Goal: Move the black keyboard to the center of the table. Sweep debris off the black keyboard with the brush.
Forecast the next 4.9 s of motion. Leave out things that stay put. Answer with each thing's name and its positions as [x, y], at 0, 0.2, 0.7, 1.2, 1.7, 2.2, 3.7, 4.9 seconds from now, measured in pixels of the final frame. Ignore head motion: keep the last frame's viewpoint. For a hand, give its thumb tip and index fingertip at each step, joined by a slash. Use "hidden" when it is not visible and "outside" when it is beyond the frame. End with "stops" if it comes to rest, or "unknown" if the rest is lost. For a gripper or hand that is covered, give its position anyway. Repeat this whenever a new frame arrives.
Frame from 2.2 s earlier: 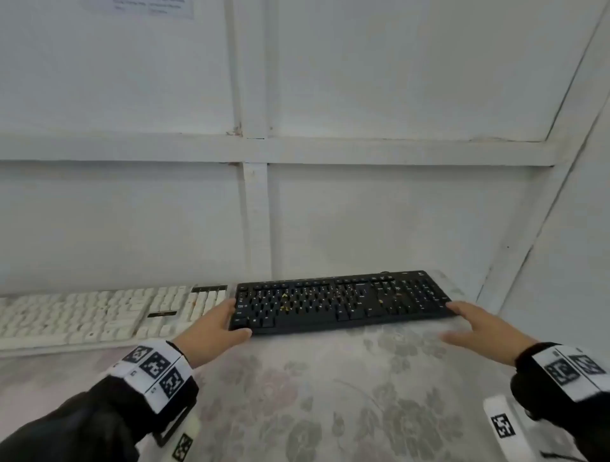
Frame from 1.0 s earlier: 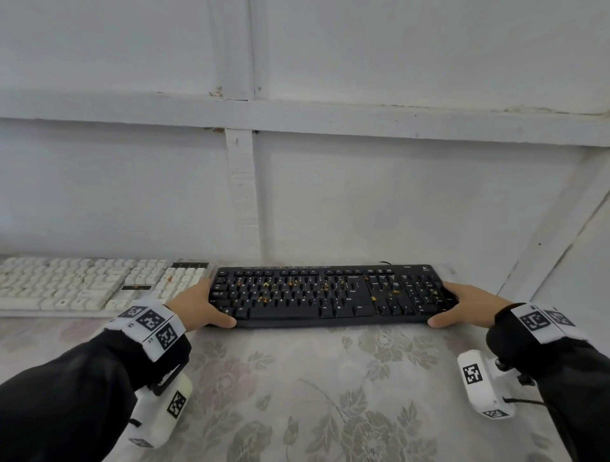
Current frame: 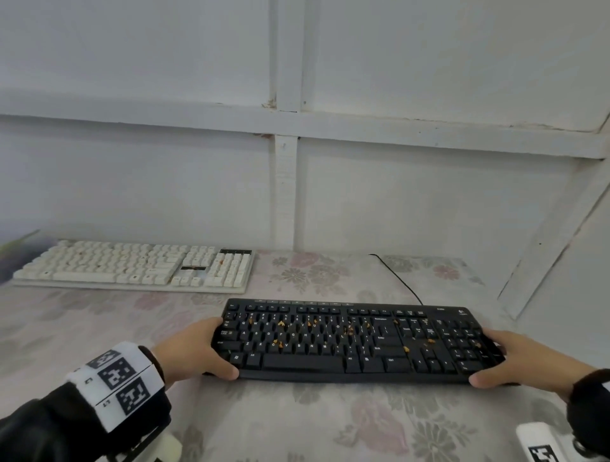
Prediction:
black keyboard: [355, 340] [331, 351] [254, 357] [215, 354] [213, 354] [205, 354] [134, 342] [134, 342]
clear plastic container: [17, 255] [17, 255] [17, 255] [17, 255] [17, 255] [17, 255] [46, 257] outside
green hand brush with yellow bristles: [11, 246] [11, 246] [11, 246] [11, 246] [11, 246] [11, 246] [18, 256] outside
left hand: [234, 381]/[239, 340] [198, 393]/[211, 349] [107, 404]/[130, 345] [67, 394]/[72, 353] [64, 393]/[68, 355] [63, 387]/[75, 349] outside outside
right hand: [482, 399]/[465, 353] [450, 406]/[446, 364] [368, 408]/[374, 363] [338, 405]/[342, 363] [336, 406]/[341, 363] [313, 390]/[335, 342] outside outside

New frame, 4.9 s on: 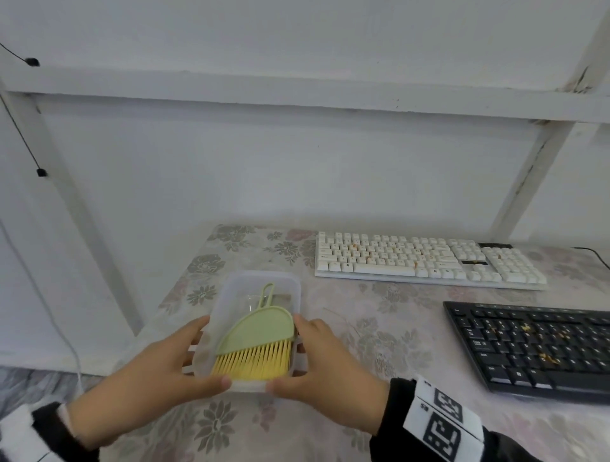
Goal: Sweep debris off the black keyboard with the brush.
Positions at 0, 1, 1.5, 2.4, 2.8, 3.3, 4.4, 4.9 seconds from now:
black keyboard: [562, 347] [562, 347] [562, 347] outside outside outside outside outside
clear plastic container: [251, 329] [242, 353] [258, 323] [258, 323] [258, 323] [258, 323] [258, 323] hidden
green hand brush with yellow bristles: [257, 335] [251, 354] [384, 305] outside outside outside outside outside
left hand: [240, 383]/[225, 309] [214, 429]/[208, 319] [373, 365]/[339, 270] [552, 402]/[511, 322] [535, 406]/[490, 311] [503, 398]/[520, 314] [518, 401]/[514, 301] [513, 426]/[486, 314]
right hand: [260, 380]/[272, 322] [264, 314]/[269, 290] [391, 288]/[386, 269] outside outside outside outside outside

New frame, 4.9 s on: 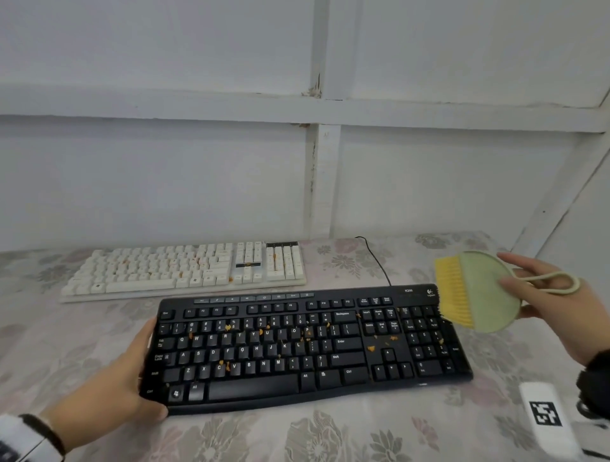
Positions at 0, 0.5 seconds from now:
green hand brush with yellow bristles: [484, 291] [494, 300]
left hand: [161, 440]/[180, 324] [162, 420]/[167, 315]

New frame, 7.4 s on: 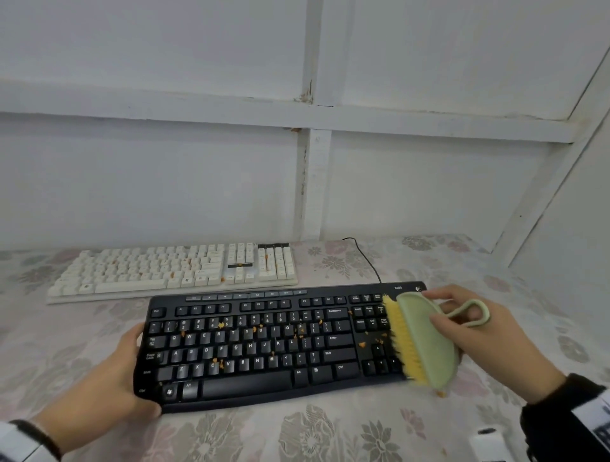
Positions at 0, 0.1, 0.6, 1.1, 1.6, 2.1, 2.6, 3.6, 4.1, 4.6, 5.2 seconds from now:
green hand brush with yellow bristles: [425, 339] [434, 343] [412, 333] [415, 348] [419, 360] [395, 318] [395, 319] [380, 313] [381, 318] [378, 318] [361, 293]
right hand: [430, 315]/[418, 303] [435, 308]/[423, 299] [415, 307]/[404, 296] [416, 319]/[403, 310] [419, 333]/[406, 325] [402, 295]/[392, 282] [403, 294]/[395, 283] [387, 288]/[378, 277] [389, 293]/[381, 282] [385, 294]/[378, 283] [370, 271]/[361, 258]

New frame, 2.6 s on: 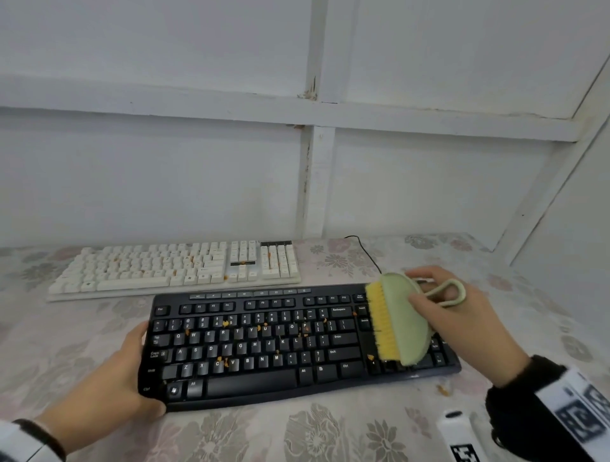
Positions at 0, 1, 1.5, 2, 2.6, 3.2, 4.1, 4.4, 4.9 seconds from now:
green hand brush with yellow bristles: [401, 318] [386, 312] [387, 317] [384, 317] [367, 292] [368, 302] [364, 327] [350, 321] [354, 304]
right hand: [410, 293]/[401, 282] [393, 287]/[384, 276] [395, 292]/[387, 281] [392, 293]/[384, 282] [376, 270]/[367, 256] [379, 281]/[370, 269] [373, 293]/[363, 286] [359, 297]/[353, 289] [365, 284]/[357, 270]

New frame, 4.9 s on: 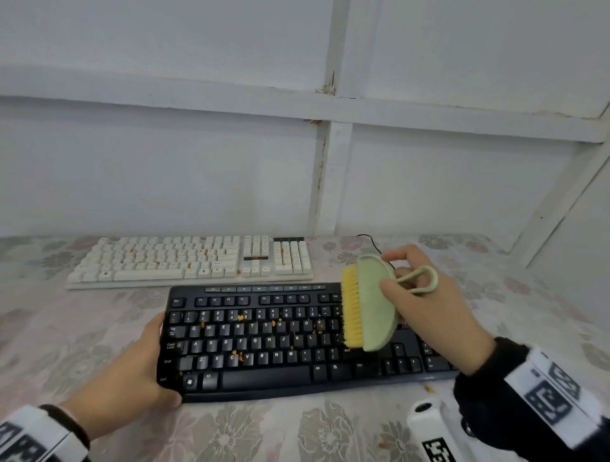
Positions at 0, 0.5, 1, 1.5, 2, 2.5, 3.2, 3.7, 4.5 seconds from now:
green hand brush with yellow bristles: [373, 303] [374, 308] [356, 301] [358, 308] [355, 316] [354, 337] [339, 310] [338, 358] [320, 295]
right hand: [384, 283]/[377, 268] [383, 285]/[378, 275] [365, 275]/[360, 265] [366, 284]/[362, 275] [363, 288]/[359, 277] [362, 304]/[354, 293] [351, 287]/[345, 271] [342, 325]/[338, 313] [331, 276]/[321, 255]

